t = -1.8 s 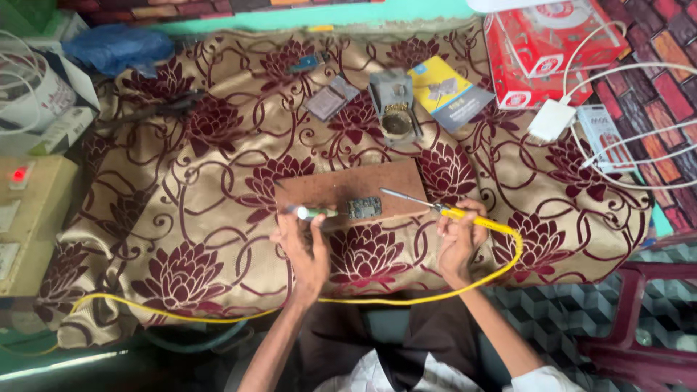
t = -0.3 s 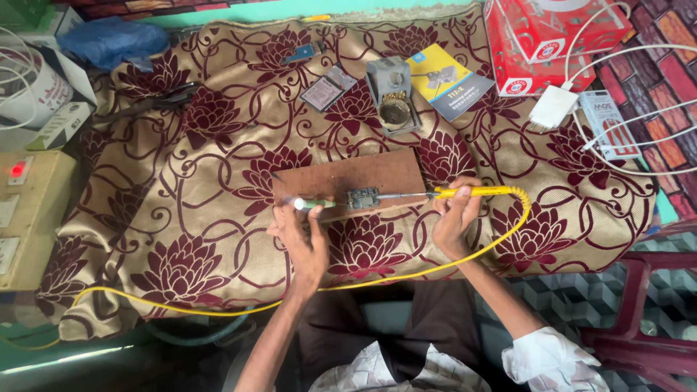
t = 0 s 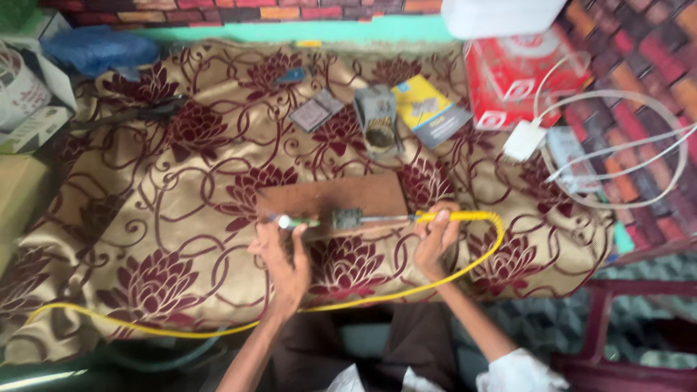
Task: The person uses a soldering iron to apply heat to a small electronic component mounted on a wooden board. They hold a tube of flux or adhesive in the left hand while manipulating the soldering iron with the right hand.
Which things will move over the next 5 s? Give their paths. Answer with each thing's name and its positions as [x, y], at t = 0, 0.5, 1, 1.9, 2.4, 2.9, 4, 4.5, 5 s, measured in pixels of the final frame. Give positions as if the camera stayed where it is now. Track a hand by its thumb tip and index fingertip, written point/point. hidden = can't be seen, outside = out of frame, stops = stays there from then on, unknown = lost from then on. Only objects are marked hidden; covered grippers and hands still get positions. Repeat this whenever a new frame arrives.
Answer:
yellow soldering iron: [427, 218] [412, 207] [418, 207] [425, 210] [428, 208] [427, 211] [428, 211] [428, 211] [407, 208]
right hand: [447, 213]/[435, 212] [423, 196]/[418, 202] [431, 198]/[424, 204] [442, 199]/[432, 205] [449, 197]/[437, 204] [448, 200]/[435, 207] [453, 201]/[439, 206] [450, 200]/[440, 206] [415, 197]/[412, 204]

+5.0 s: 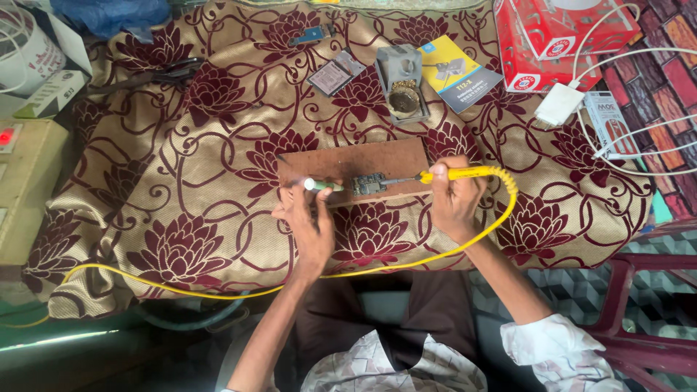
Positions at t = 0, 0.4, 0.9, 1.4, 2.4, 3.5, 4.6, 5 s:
yellow soldering iron: [431, 176] [465, 149] [444, 124] [436, 126] [447, 181] [441, 179] [420, 176] [461, 146]
green tube-like tool with white cap: [321, 185] [315, 187] [312, 189] [308, 189] [314, 184] [318, 186] [308, 189] [303, 190]
left hand: [324, 191]/[323, 185] [319, 196]/[312, 188] [316, 196]/[311, 193] [313, 194]/[307, 195] [317, 190]/[310, 188] [319, 196]/[317, 190] [313, 195]/[307, 193] [306, 197]/[299, 195]
right hand: [440, 164]/[436, 172] [480, 154]/[473, 149] [452, 126]/[449, 117] [441, 129]/[437, 120] [473, 175]/[461, 174] [458, 169]/[450, 174] [427, 168]/[427, 173] [473, 145]/[470, 142]

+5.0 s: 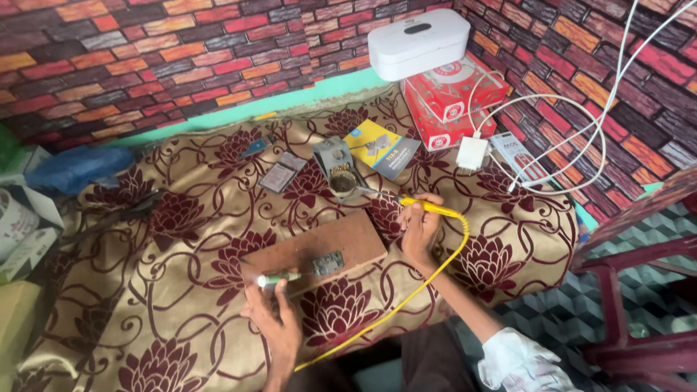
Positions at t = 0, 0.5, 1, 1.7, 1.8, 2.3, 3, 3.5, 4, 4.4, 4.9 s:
yellow soldering iron: [409, 201] [375, 193] [408, 214] [410, 237] [407, 240] [406, 243] [388, 234] [400, 234] [392, 233] [388, 232] [368, 234]
green tube-like tool with white cap: [277, 279] [273, 284] [275, 278] [284, 270] stops
left hand: [280, 285]/[274, 285] [274, 287]/[272, 288] [280, 281]/[274, 282] [287, 279]/[284, 276] [288, 281]/[285, 275] [289, 276]/[287, 278] [290, 276]/[289, 272] [292, 276]/[289, 269] [290, 275]/[288, 271] stops
right hand: [418, 199]/[416, 196] [377, 191]/[375, 185] [433, 206]/[416, 207] [428, 226]/[420, 228] [424, 229]/[417, 232] [421, 228]/[416, 235] [392, 220]/[394, 229] [409, 219]/[408, 226] [398, 215]/[398, 225] [390, 215]/[391, 225] [366, 224]/[370, 231]

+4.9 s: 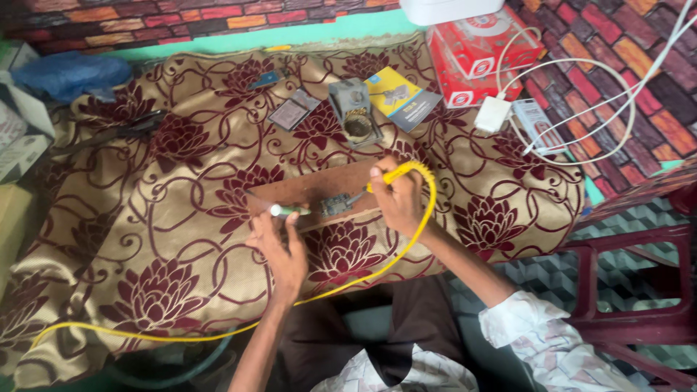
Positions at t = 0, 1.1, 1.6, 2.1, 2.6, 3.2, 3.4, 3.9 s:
yellow soldering iron: [377, 184] [397, 142] [422, 172] [410, 188] [411, 190] [412, 185] stops
right hand: [376, 173]/[379, 181] [402, 135]/[398, 133] [446, 157]/[428, 162] [431, 172]/[421, 179] [429, 174]/[423, 180] [430, 167]/[426, 173] stops

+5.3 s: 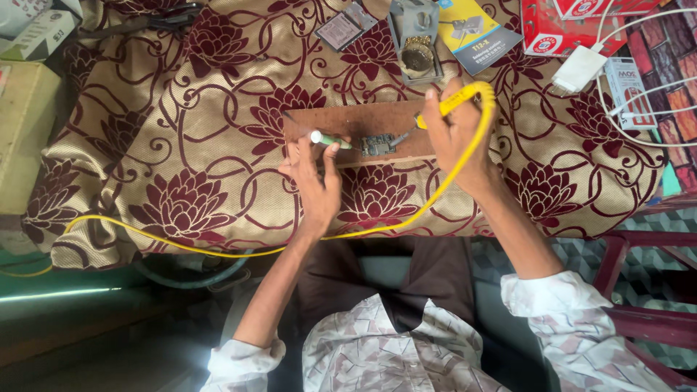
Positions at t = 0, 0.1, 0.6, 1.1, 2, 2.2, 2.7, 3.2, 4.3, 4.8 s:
yellow soldering iron: [429, 115] [426, 114] [433, 109] [439, 127] [463, 174] [457, 168] [446, 180] [442, 163] [440, 178] [456, 169]
small circuit board: [379, 145] [379, 145] [379, 145] [379, 145] [379, 145] [379, 145] [372, 154] [367, 153] [375, 148] [380, 150]
left hand: [333, 146]/[327, 137] [334, 145]/[327, 134] [330, 147]/[305, 124] [327, 149]/[320, 145] [325, 151]/[321, 143] [334, 152]/[333, 148] [331, 154]/[329, 146] [329, 157]/[323, 150] [330, 153]/[327, 142] [321, 149]/[308, 143]
right hand: [428, 101]/[440, 112] [422, 95]/[436, 95] [428, 94]/[438, 109] [440, 112]/[448, 134] [491, 164]/[475, 175] [480, 157]/[469, 167] [471, 173]/[459, 183] [463, 158]/[458, 167] [457, 175]/[450, 181] [478, 166]/[468, 173]

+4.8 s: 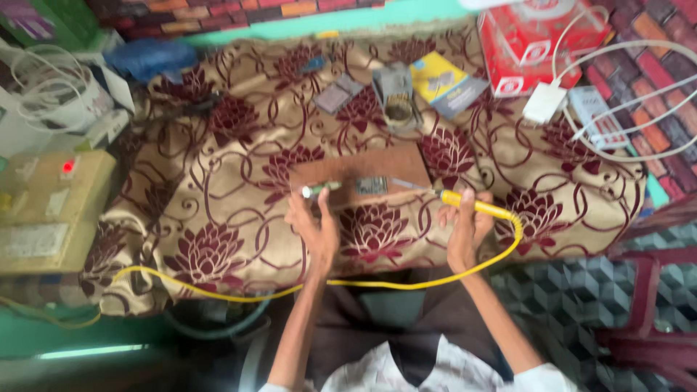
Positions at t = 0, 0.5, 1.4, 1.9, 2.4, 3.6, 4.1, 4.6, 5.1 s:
yellow soldering iron: [450, 198] [450, 193] [457, 182] [447, 196] [437, 199] [432, 202] [452, 200] [464, 174] [438, 132]
green tube-like tool with white cap: [320, 189] [328, 189] [330, 193] [329, 194] [314, 197] [313, 203] [322, 202] stops
left hand: [325, 192]/[313, 189] [331, 196]/[322, 190] [331, 201]/[325, 195] [331, 203]/[326, 196] [321, 200]/[312, 197] [321, 206]/[311, 207] [329, 206]/[319, 204] [328, 206]/[317, 211] [329, 207]/[320, 212]
right hand: [469, 193]/[462, 201] [468, 187]/[458, 190] [453, 189]/[458, 174] [457, 193]/[449, 191] [450, 198]/[441, 194] [443, 198]/[433, 197] [468, 195]/[453, 195] [469, 173]/[460, 169] [440, 132]/[437, 124]

